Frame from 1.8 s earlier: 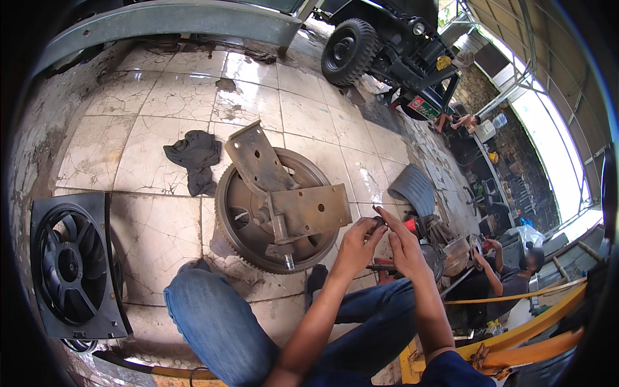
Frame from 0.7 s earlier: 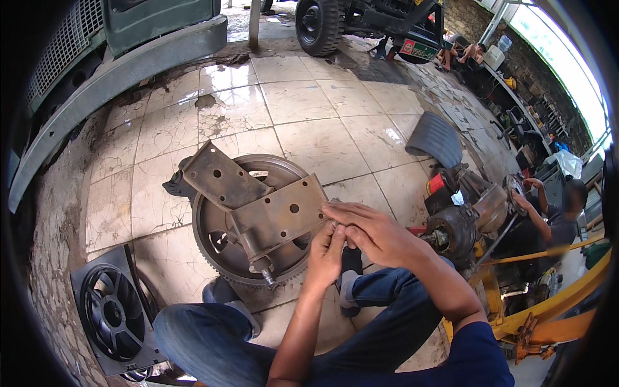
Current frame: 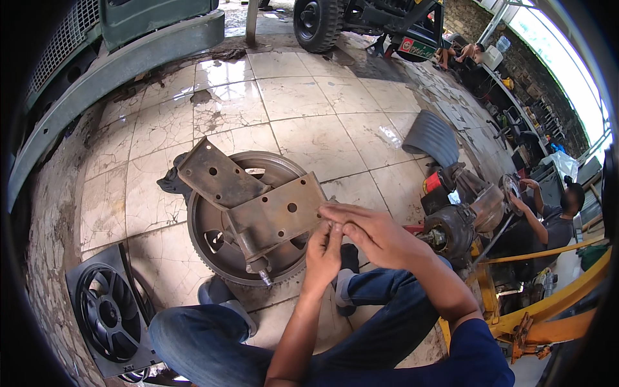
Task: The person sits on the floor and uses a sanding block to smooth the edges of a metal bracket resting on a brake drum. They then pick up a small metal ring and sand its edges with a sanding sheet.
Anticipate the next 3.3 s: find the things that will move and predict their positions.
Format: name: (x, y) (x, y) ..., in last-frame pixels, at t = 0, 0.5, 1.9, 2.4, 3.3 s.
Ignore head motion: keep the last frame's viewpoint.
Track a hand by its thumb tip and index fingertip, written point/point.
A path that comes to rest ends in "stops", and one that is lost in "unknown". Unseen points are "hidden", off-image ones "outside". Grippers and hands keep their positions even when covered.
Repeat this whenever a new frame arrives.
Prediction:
small dark metal ring: hidden hidden (309, 215) (315, 215) (326, 214)
left hand: (340, 224)/(346, 223) (350, 233)/(351, 220) (325, 226)/(323, 220) (326, 225)/(322, 219) (342, 231)/(340, 219)
right hand: (344, 229)/(325, 211) (340, 226)/(326, 204) (325, 226)/(317, 208) (327, 228)/(317, 208) (337, 220)/(329, 202)

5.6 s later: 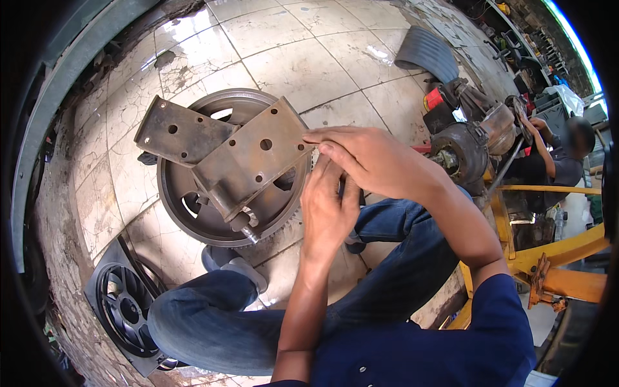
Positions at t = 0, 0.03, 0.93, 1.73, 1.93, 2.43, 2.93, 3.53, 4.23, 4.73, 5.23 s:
small dark metal ring: hidden hidden (324, 147) (324, 144) (326, 145) (306, 146) (307, 149) (298, 147) (296, 144) (295, 145) (316, 147)
folded red sandpaper: hidden hidden (327, 125) (315, 128) (317, 125) (314, 122) (299, 132) hidden hidden hidden (296, 126)
left hand: (339, 166)/(333, 158) (342, 167)/(335, 158) (333, 160)/(328, 155) (337, 162)/(320, 148) (337, 155)/(311, 137) (319, 154)/(295, 133) (315, 155)/(294, 141) (299, 153)/(292, 139) (300, 147)/(298, 139) (293, 147)/(296, 141) (306, 150)/(308, 140)
right hand: (328, 152)/(312, 139) (328, 151)/(312, 139) (353, 128)/(332, 120) (345, 142)/(327, 122) (347, 140)/(329, 121) (329, 158)/(308, 130) (326, 144)/(304, 127) (320, 143)/(296, 125) (316, 139)/(295, 128) (314, 142)/(291, 128) (316, 130)/(293, 118)

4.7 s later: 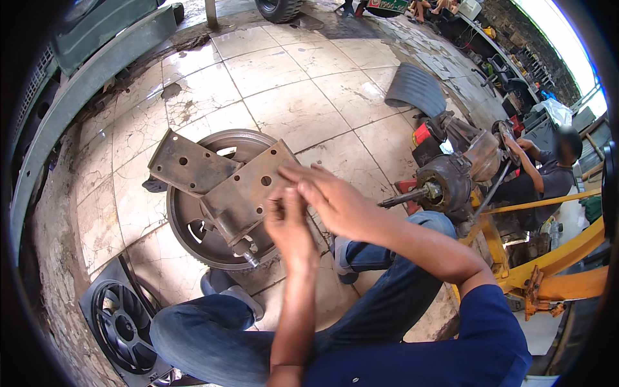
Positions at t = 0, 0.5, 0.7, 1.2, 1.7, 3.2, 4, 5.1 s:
small dark metal ring: (288, 186) (306, 187) (293, 184) (307, 176) (309, 179) (304, 184) stops
folded red sandpaper: hidden (289, 170) (290, 166) (291, 157) (305, 157) hidden (363, 119) (295, 177)
left hand: (287, 187)/(290, 182) (298, 189)/(300, 181) (285, 190)/(287, 180) (307, 189)/(298, 178) (314, 193)/(301, 172) (308, 189)/(295, 178) (295, 197)/(281, 168) (310, 196)/(292, 184)
right hand: (304, 183)/(285, 171) (306, 173)/(287, 163) (303, 181)/(288, 161) (310, 166)/(293, 155) (327, 165)/(305, 145) (309, 180)/(293, 164) (398, 103)/(365, 108) (308, 184)/(300, 176)

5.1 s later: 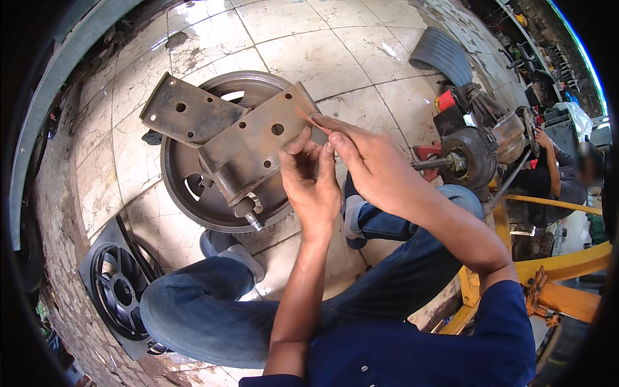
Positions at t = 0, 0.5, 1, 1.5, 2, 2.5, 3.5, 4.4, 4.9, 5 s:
small dark metal ring: (320, 134) (324, 136) (326, 131) (341, 136) (338, 137) (331, 135) (328, 134) (329, 132) (310, 127) (322, 132)
folded red sandpaper: (317, 125) (310, 119) (404, 66) (381, 77) (320, 106) (312, 104) (307, 106) (314, 105) (342, 100) (349, 106)
left hand: (331, 150)/(310, 133) (334, 148)/(316, 134) (319, 149)/(311, 114) (336, 156)/(325, 116) (349, 152)/(323, 123) (333, 143)/(312, 123) (340, 145)/(317, 130) (336, 146)/(309, 119) (308, 144)/(297, 115) (316, 152)/(308, 115)
right hand: (334, 134)/(322, 124) (330, 122)/(316, 122) (432, 62)/(407, 68) (402, 86)/(380, 71) (347, 146)/(325, 107) (335, 130)/(317, 102) (330, 128)/(312, 106) (339, 139)/(320, 102) (367, 114)/(342, 94) (375, 108)/(348, 94)

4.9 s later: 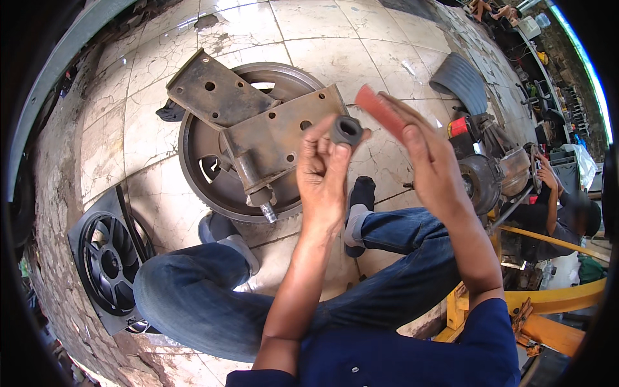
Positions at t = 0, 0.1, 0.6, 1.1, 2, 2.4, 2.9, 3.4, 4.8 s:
small dark metal ring: (346, 132) (358, 138) (358, 141) (362, 139) (374, 148) (356, 136) (365, 142) (377, 147) (387, 151)
folded red sandpaper: (381, 112) (385, 119) (385, 131) (382, 127) (389, 129) (383, 136) (384, 131) (393, 129) (410, 129)
left hand: (344, 147)/(335, 117) (351, 155)/(345, 120) (353, 159)/(344, 122) (368, 159)/(348, 120) (366, 153)/(356, 128) (363, 148)/(354, 124) (369, 151)/(364, 131) (372, 154)/(365, 131) (385, 169)/(375, 139)
right hand: (403, 129)/(381, 106) (410, 125)/(385, 107) (403, 134)/(385, 121) (381, 145)/(390, 96) (381, 133)/(375, 109) (378, 139)/(368, 118) (380, 127)/(370, 108) (385, 132)/(375, 112) (402, 138)/(404, 99)

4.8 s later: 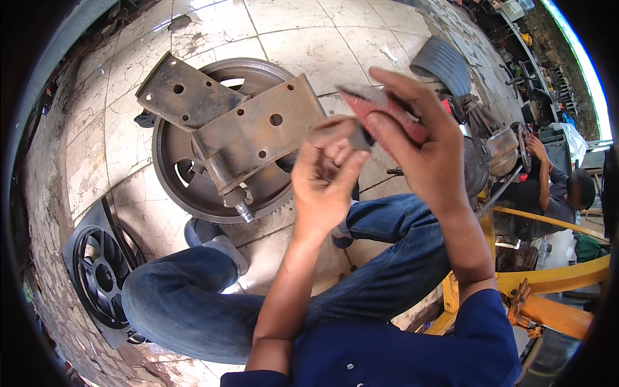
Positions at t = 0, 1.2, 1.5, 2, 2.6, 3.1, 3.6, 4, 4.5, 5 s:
small dark metal ring: (361, 137) (359, 137) (354, 132) (352, 128) (349, 149) (339, 138) (338, 139) (335, 141) (341, 136) hidden
folded red sandpaper: (382, 112) (405, 102) (387, 106) (378, 108) (323, 114) (337, 118) (339, 122) (330, 122) (331, 96) (324, 109)
left hand: (361, 157)/(347, 126) (359, 158)/(344, 122) (360, 156)/(345, 132) (357, 149)/(349, 138) (353, 162)/(347, 142) (351, 148)/(343, 139) (348, 146)/(344, 138) (346, 148)/(339, 133) (342, 154)/(350, 147) (344, 153)/(339, 136)
right hand: (375, 122)/(372, 80) (399, 103)/(412, 65) (385, 110)/(405, 83) (368, 129)/(367, 105) (364, 146)/(335, 117) (363, 141)/(332, 115) (363, 140)/(336, 116) (363, 142)/(331, 119) (377, 137)/(346, 109) (357, 145)/(333, 114)

